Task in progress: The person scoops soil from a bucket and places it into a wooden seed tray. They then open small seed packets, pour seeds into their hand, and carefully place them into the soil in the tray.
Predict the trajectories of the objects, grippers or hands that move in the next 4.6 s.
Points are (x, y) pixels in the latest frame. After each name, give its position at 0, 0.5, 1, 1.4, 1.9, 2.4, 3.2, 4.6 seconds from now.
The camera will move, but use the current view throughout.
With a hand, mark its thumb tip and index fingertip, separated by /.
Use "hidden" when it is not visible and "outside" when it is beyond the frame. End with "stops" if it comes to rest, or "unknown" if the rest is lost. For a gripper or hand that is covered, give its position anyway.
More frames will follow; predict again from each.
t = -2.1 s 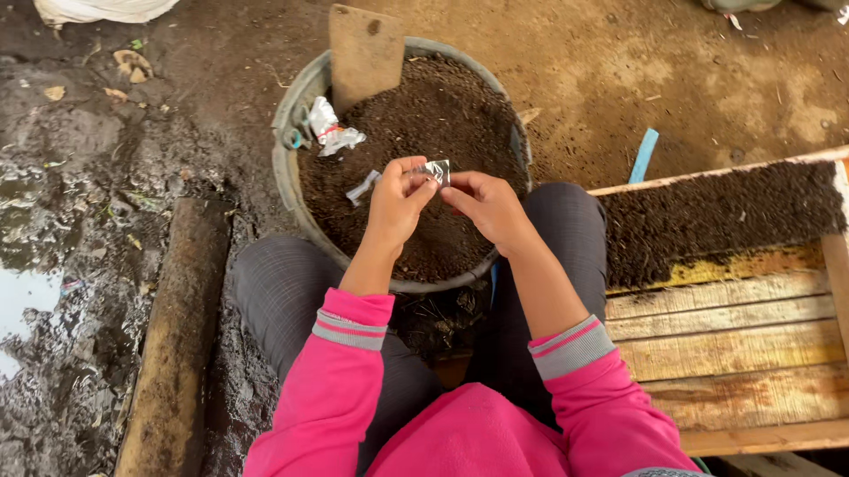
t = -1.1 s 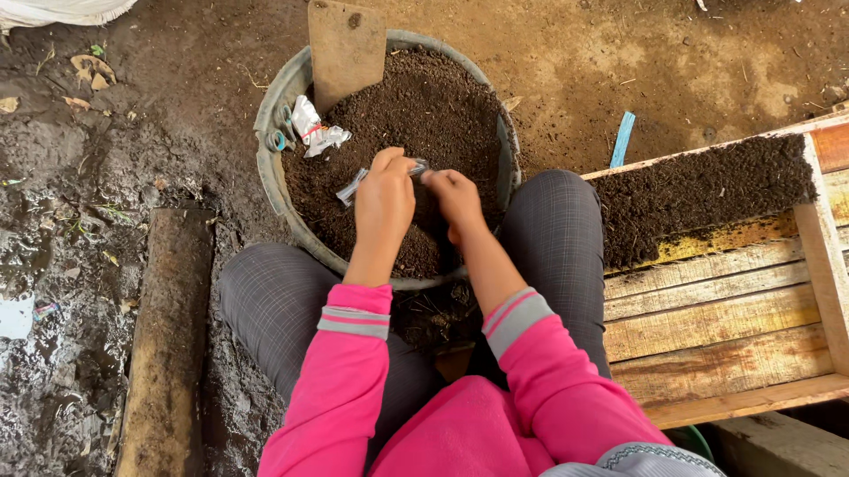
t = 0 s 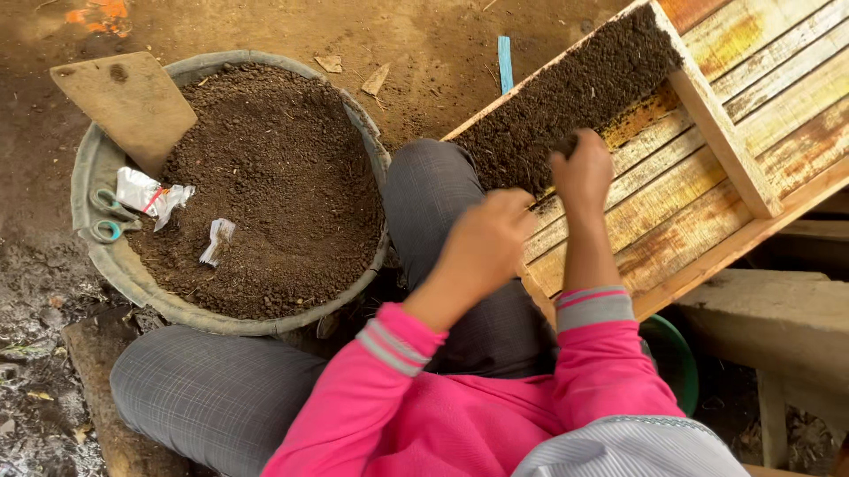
small clear plastic seedling bag: hidden hidden hidden (228, 231) (271, 204) (294, 215) (377, 152) hidden
left hand: (518, 226)/(523, 226) (360, 196)/(366, 206) (214, 234)/(206, 242) (215, 234)/(208, 238) (257, 211)/(258, 202) (299, 224)/(295, 207) (313, 193)/(301, 181) (350, 191)/(359, 179)
right hand: (546, 156)/(561, 144) (505, 129)/(506, 135) (258, 223)/(258, 208) (235, 219)/(232, 220) (277, 167)/(282, 180) (309, 213)/(260, 174) (379, 174)/(372, 137) (436, 134)/(431, 121)

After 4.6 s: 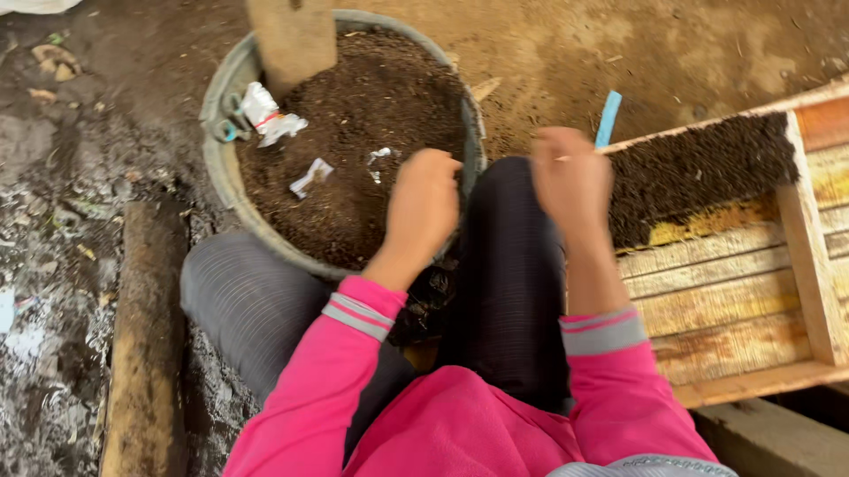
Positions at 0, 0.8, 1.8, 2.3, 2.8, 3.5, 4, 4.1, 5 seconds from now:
small clear plastic seedling bag: (381, 163) (375, 156) (371, 153) (358, 160) (397, 174) (656, 200) hidden hidden hidden
left hand: (450, 176)/(461, 168) (376, 155)/(366, 123) (375, 169)/(368, 159) (341, 155)/(351, 156) (384, 188)/(390, 175) (597, 263)/(605, 265) (605, 305)/(604, 308) (573, 273)/(574, 274) (318, 167)/(321, 168)
right hand: (544, 155)/(543, 141) (392, 162)/(390, 163) (390, 162)/(406, 157) (372, 183)/(392, 178) (407, 132)/(397, 145) (635, 205)/(655, 198) (645, 223)/(657, 223) (641, 205)/(647, 222) (328, 167)/(328, 164)

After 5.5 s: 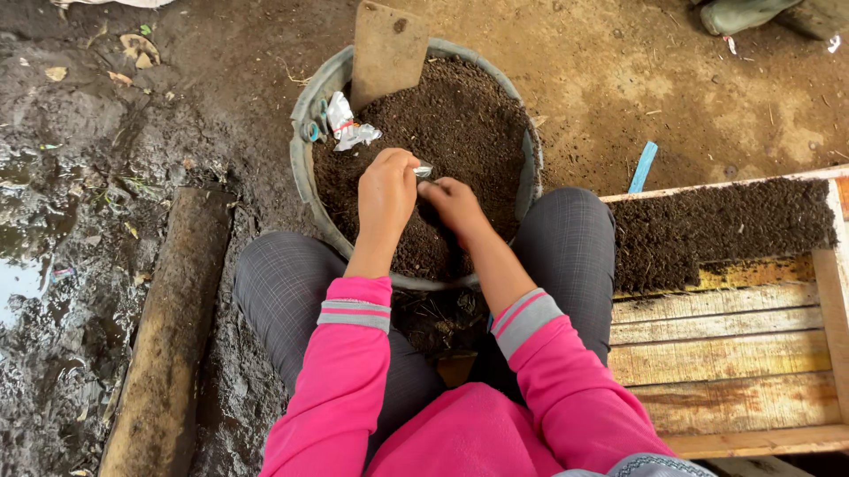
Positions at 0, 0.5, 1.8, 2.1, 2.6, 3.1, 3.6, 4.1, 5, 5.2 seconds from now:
small clear plastic seedling bag: (422, 172) (450, 194) hidden hidden hidden hidden hidden hidden hidden hidden
small clear plastic seedling bag: hidden hidden hidden hidden (406, 160) (434, 177) (459, 187) (547, 192) hidden hidden
left hand: (407, 166)/(415, 165) (440, 205)/(439, 193) (648, 314)/(655, 308) (400, 169)/(400, 164) (413, 163)/(408, 170) (414, 166)/(416, 166) (443, 197)/(447, 187) (523, 188)/(518, 181) (600, 268)/(605, 265) (408, 178)/(404, 170)
right hand: (422, 181)/(430, 184) (458, 168)/(445, 164) (704, 265)/(713, 260) (485, 180)/(479, 164) (415, 173)/(416, 165) (424, 194)/(442, 191) (477, 151)/(463, 163) (537, 204)/(545, 183) (695, 233)/(700, 232) (508, 176)/(494, 161)

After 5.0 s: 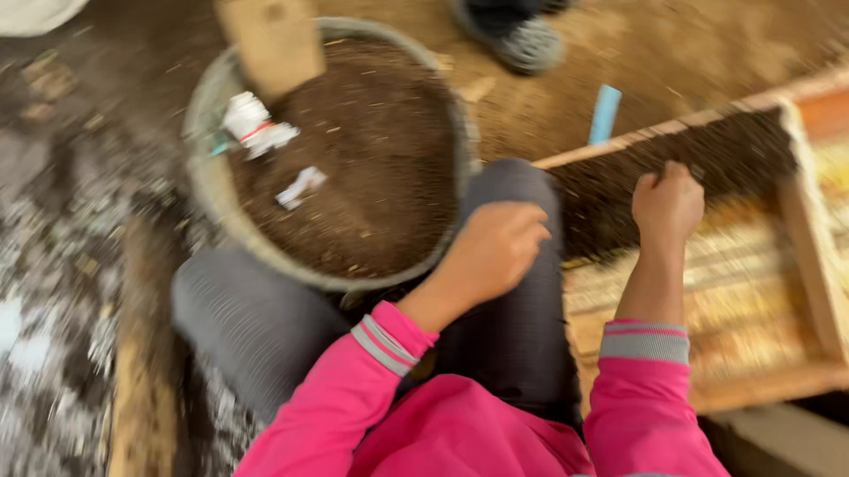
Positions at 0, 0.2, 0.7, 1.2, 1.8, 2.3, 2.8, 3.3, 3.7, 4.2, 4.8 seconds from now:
small clear plastic seedling bag: hidden hidden (309, 178) (328, 183) (386, 188) (479, 171) (694, 227) hidden hidden hidden hidden
small clear plastic seedling bag: hidden hidden hidden hidden hidden hidden hidden hidden hidden (321, 186) (373, 185)
left hand: (528, 242)/(534, 238) (319, 175)/(316, 167) (308, 181)/(307, 187) (308, 180)/(296, 168) (384, 200)/(384, 193) (459, 176)/(446, 169) (616, 310)/(639, 302) (423, 189)/(421, 180) (310, 183)/(305, 192) (307, 185)/(300, 182) (362, 192)/(361, 178)
right hand: (642, 186)/(648, 185) (428, 157)/(414, 143) (338, 185)/(338, 177) (363, 171)/(374, 162) (386, 144)/(388, 161) (468, 184)/(478, 166) (682, 235)/(696, 227) (545, 145)/(543, 128) (342, 181)/(346, 181) (344, 174)/(340, 172) (398, 129)/(384, 148)

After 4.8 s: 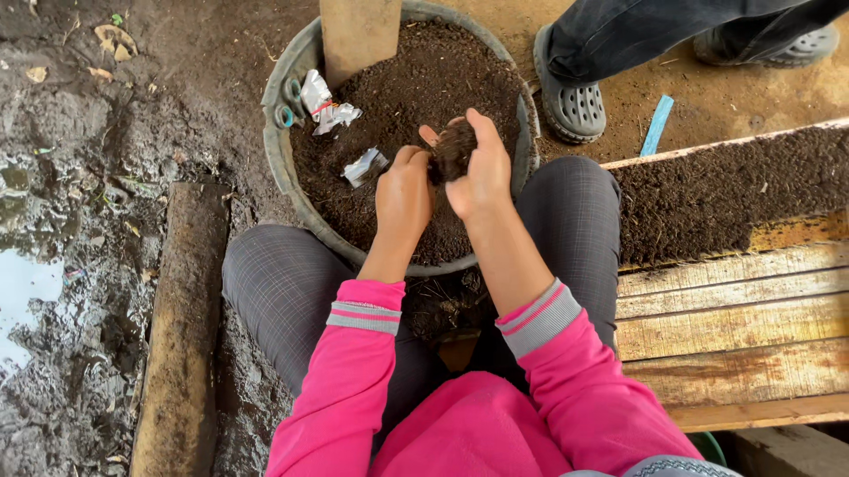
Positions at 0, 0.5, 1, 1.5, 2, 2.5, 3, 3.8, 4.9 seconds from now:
small clear plastic seedling bag: (432, 168) (457, 171) (776, 233) hidden hidden hidden hidden hidden hidden
small clear plastic seedling bag: hidden hidden hidden hidden hidden (416, 166) (427, 161) (454, 160) hidden
left hand: (422, 174)/(421, 160) (454, 174)/(451, 160) (664, 310)/(667, 313) (625, 236)/(626, 232) (367, 168)/(363, 166) (408, 159)/(402, 166) (411, 159)/(419, 154) (441, 175)/(442, 140) (665, 297)/(679, 297)
right hand: (467, 112)/(452, 130) (454, 195)/(446, 158) (758, 240)/(771, 235) (746, 214)/(760, 207) (396, 160)/(393, 151) (420, 155)/(418, 156) (438, 158)/(432, 164) (454, 183)/(453, 145) (763, 217)/(766, 226)

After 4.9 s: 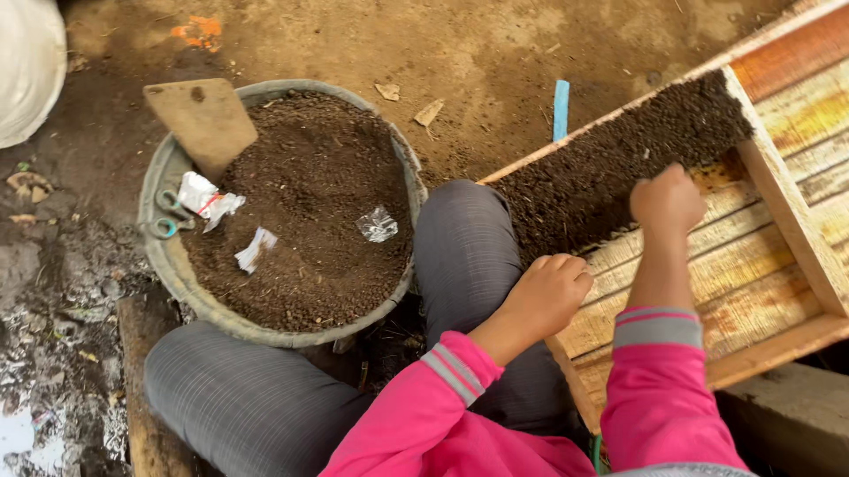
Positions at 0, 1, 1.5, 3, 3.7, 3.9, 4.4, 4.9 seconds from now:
small clear plastic seedling bag: (377, 224) (303, 202) (317, 212) (335, 226) (502, 168) (692, 173) hidden hidden
left hand: (567, 285)/(580, 282) (293, 231)/(291, 212) (295, 225)/(297, 225) (327, 245)/(320, 230) (412, 222)/(416, 211) (572, 285)/(581, 281) (587, 290)/(598, 271) (248, 252)/(248, 251)
right hand: (643, 180)/(652, 186) (293, 216)/(294, 193) (306, 229)/(310, 201) (321, 176)/(329, 175) (494, 187)/(500, 161) (676, 185)/(690, 177) (672, 195)/(673, 186) (315, 239)/(305, 218)

